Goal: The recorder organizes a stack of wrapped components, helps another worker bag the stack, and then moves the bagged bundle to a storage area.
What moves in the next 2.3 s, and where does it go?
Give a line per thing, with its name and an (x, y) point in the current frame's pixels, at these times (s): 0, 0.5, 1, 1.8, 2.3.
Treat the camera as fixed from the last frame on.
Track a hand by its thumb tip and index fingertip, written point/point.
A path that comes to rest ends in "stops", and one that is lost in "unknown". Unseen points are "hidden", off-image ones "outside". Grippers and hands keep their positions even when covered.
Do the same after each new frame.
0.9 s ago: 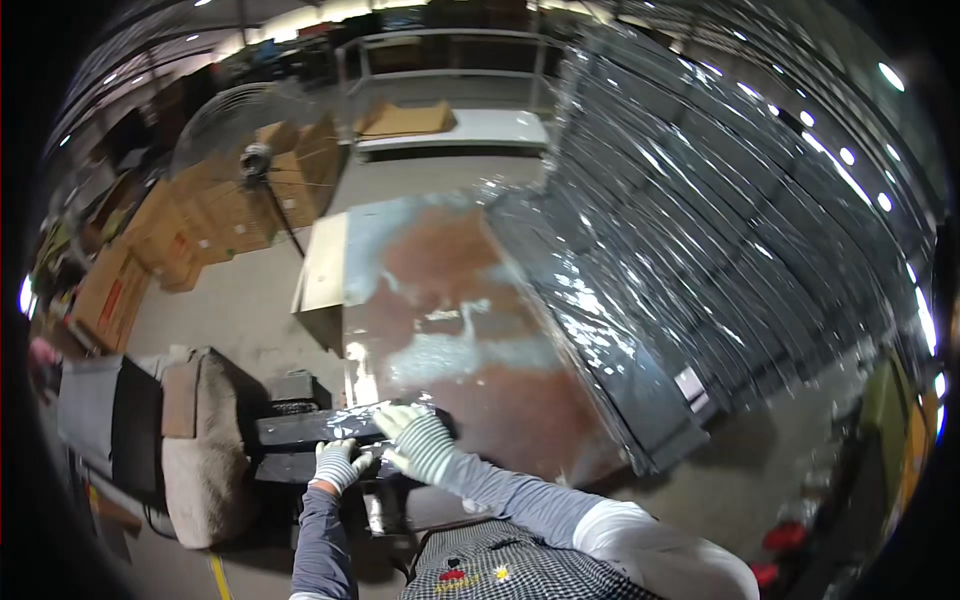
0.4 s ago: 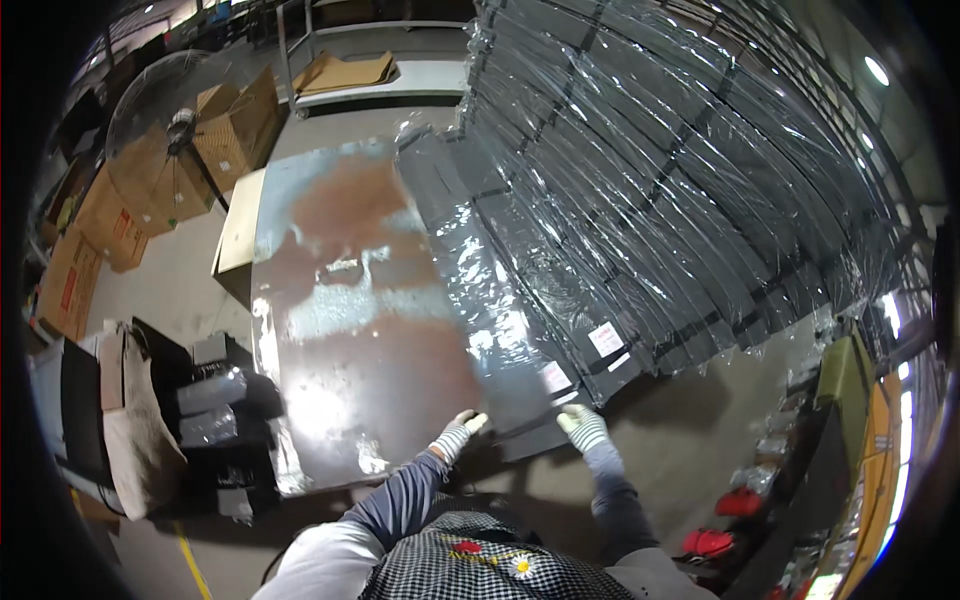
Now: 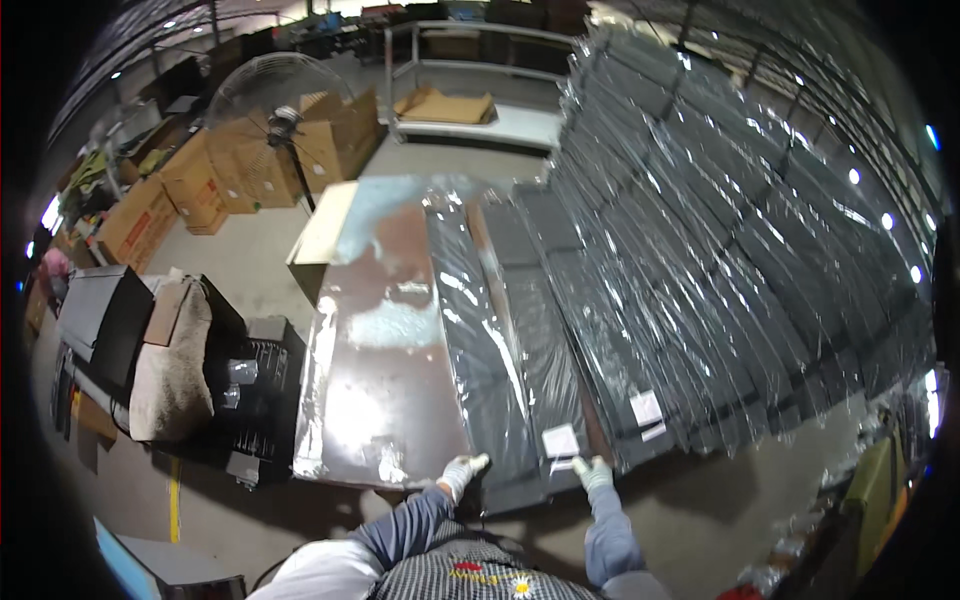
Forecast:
long black plastic-wrapped component bundle with white label: (510, 357) (468, 326) (464, 353) (327, 403) (254, 428)
left hand: (480, 459)/(472, 463) (443, 440)/(444, 439) (481, 498)/(477, 473) (461, 512)/(462, 510) (341, 468)/(347, 462)
right hand: (565, 462)/(583, 460) (537, 445)/(532, 431) (527, 512)/(557, 479) (492, 521)/(492, 478) (382, 471)/(377, 429)

